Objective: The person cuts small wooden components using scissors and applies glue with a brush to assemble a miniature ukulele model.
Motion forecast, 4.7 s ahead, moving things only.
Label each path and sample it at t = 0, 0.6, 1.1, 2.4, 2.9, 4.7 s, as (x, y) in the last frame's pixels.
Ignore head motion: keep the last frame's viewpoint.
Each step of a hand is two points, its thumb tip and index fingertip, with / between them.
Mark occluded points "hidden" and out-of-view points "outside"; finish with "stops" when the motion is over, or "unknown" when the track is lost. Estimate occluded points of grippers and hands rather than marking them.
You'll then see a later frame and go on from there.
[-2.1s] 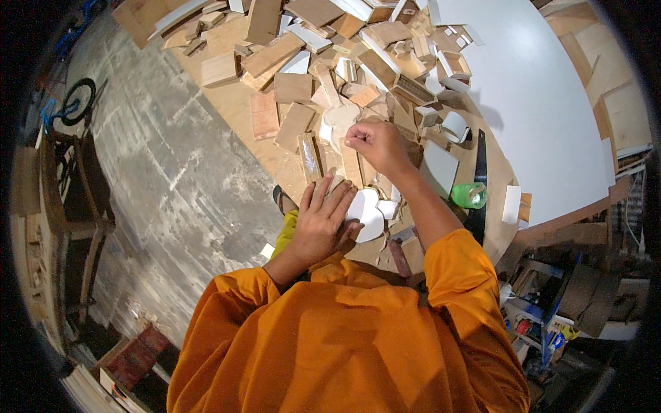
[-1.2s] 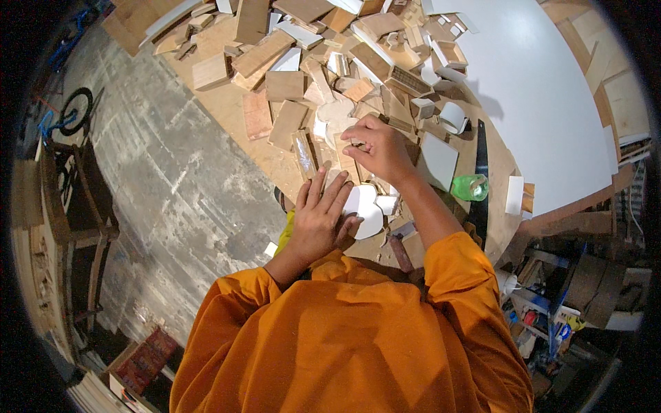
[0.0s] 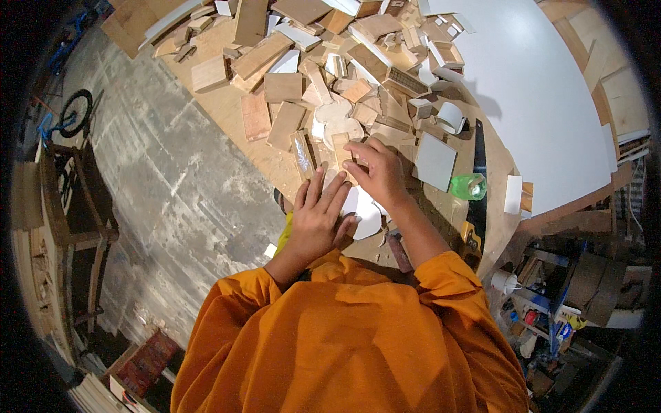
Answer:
thin rectangular wood veneer strip: (390, 135) (390, 135) (390, 135) (393, 136) (392, 145) (370, 195)
left hand: (353, 216)/(346, 186) (352, 215)/(347, 185) (329, 211)/(323, 179) (330, 233)/(341, 203) (317, 231)/(321, 205) (334, 231)/(338, 205)
right hand: (347, 164)/(350, 148) (349, 166)/(348, 146) (358, 156)/(363, 150) (378, 159)/(388, 140) (412, 146)/(419, 141) (385, 192)/(393, 181)

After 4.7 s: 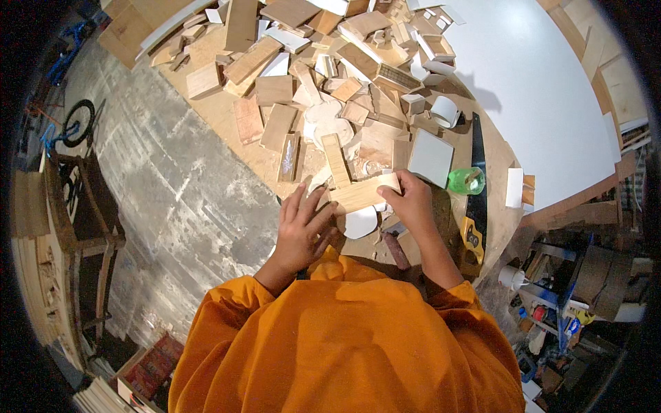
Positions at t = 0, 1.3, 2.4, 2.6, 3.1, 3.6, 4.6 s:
thin rectangular wood veneer strip: (365, 193) (364, 194) (364, 195) (363, 195) (362, 195) (361, 216) (358, 216)
left hand: (330, 230)/(333, 204) (332, 227)/(336, 203) (329, 225)/(333, 201) (330, 224)/(333, 201) (330, 223)/(333, 200) (330, 238)/(331, 217) (329, 249)/(335, 225)
right hand: (381, 190)/(389, 179) (380, 190)/(389, 179) (382, 188)/(388, 180) (382, 188)/(389, 179) (382, 188)/(394, 173) (381, 212)/(382, 205) (377, 210)/(381, 206)

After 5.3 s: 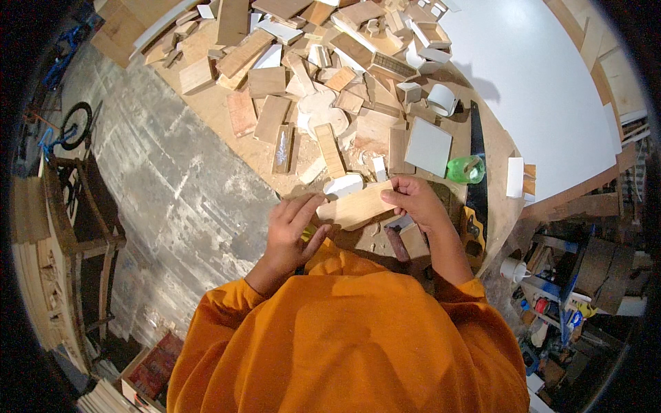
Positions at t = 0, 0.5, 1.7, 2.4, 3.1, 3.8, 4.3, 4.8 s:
left hand: (324, 225)/(322, 196) (324, 232)/(321, 208) (340, 241)/(343, 224) (340, 243)/(343, 224) (337, 241)/(341, 221) stops
right hand: (383, 193)/(382, 195) (386, 208)/(386, 200) (394, 194)/(396, 188) (396, 193)/(399, 188) (399, 192)/(400, 187) (400, 191)/(402, 185) stops

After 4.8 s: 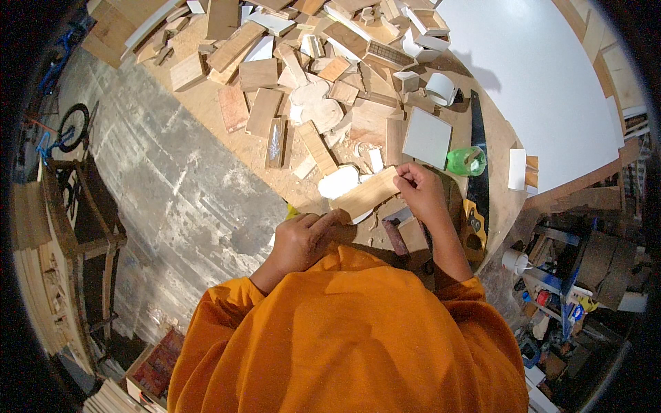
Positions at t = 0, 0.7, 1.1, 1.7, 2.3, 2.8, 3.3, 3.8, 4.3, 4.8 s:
miniature ukulele model with white body and wooden neck: (338, 181) (338, 181) (338, 181) (338, 181) (338, 181) (338, 181) (332, 186) (330, 203) (336, 209) (290, 179)
thin rectangular wood veneer strip: (366, 194) (365, 194) (363, 182) (353, 175) (359, 184) (402, 155) (403, 159) (403, 159) (403, 159) (391, 155)
left hand: (330, 234)/(335, 212) (327, 231)/(334, 213) (324, 229)/(332, 207) (323, 219)/(327, 199) (318, 220)/(320, 200) (302, 199)/(299, 182) (310, 213)/(307, 196) (328, 219)/(325, 193) (338, 217)/(344, 207) (297, 201)/(303, 173)
right hand: (397, 179)/(399, 174) (391, 184)/(392, 181) (390, 172)/(389, 170) (381, 166)/(382, 162) (386, 171)/(385, 169) (435, 163)/(442, 151) (350, 188)/(352, 162) (350, 195)/(358, 179) (354, 195)/(354, 185) (409, 164)/(415, 145)

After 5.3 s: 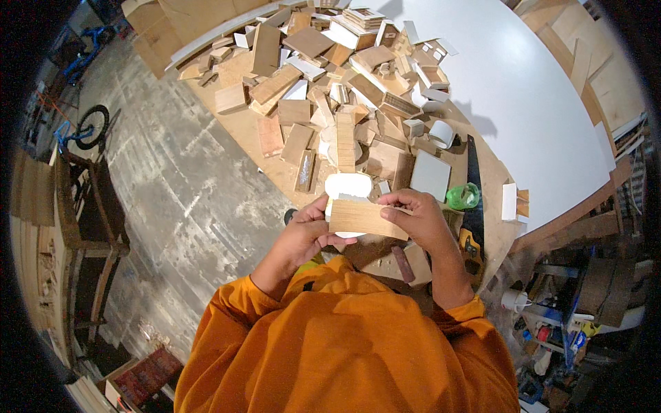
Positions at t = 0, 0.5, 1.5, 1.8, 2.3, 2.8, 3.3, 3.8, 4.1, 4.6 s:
miniature ukulele model with white body and wooden neck: (348, 184) (361, 180) (375, 179) (375, 179) (372, 182) (370, 182) (374, 179) (378, 173) (381, 174) (382, 176)
thin rectangular wood veneer strip: (369, 219) (375, 216) (380, 223) (380, 224) (384, 228) (387, 228) (385, 226) (386, 219) stops
left hand: (336, 229)/(349, 194) (342, 230)/(355, 194) (355, 222)/(360, 193) (356, 224)/(363, 194) (359, 232)/(362, 193) (360, 235)/(364, 195) (362, 231)/(367, 197) (360, 223)/(361, 190) (361, 224)/(362, 191) (361, 224)/(365, 199)
right hand: (383, 213)/(383, 204) (387, 211)/(391, 203) (391, 219)/(397, 205) (391, 222)/(397, 205) (395, 224)/(401, 204) (400, 223)/(407, 204) (398, 223)/(404, 204) (397, 216)/(402, 198) (395, 219)/(400, 195) (392, 219)/(392, 201)

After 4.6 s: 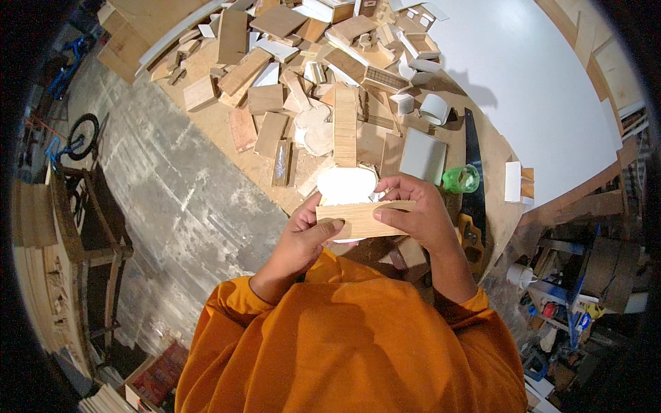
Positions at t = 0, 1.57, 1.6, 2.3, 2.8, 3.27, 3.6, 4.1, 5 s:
miniature ukulele model with white body and wooden neck: (346, 181) (312, 153) (313, 153) (329, 148) (340, 156) (343, 148) (350, 130) (320, 159) (343, 173)
thin rectangular wood veneer strip: (365, 220) (344, 182) (345, 181) (357, 180) (373, 195) (386, 196) (368, 166) (382, 182) (386, 231)
dark-handled scissors: hidden (428, 252) (428, 251) (428, 255) (425, 255) (438, 262) (413, 276) (413, 263) (418, 262)
left hand: (341, 222)/(346, 193) (315, 186)/(313, 161) (317, 185)/(315, 161) (328, 184)/(327, 159) (344, 199)/(342, 169) (344, 206)/(340, 166) (335, 184)/(348, 157) (344, 194)/(344, 162) (339, 201)/(344, 185)
right hand: (376, 214)/(377, 192) (429, 265)/(439, 249) (429, 266)/(439, 249) (426, 277)/(438, 259) (426, 267)/(439, 253) (429, 274)/(441, 255) (410, 305)/(409, 274) (412, 285)/(407, 265) (414, 233)/(416, 226)

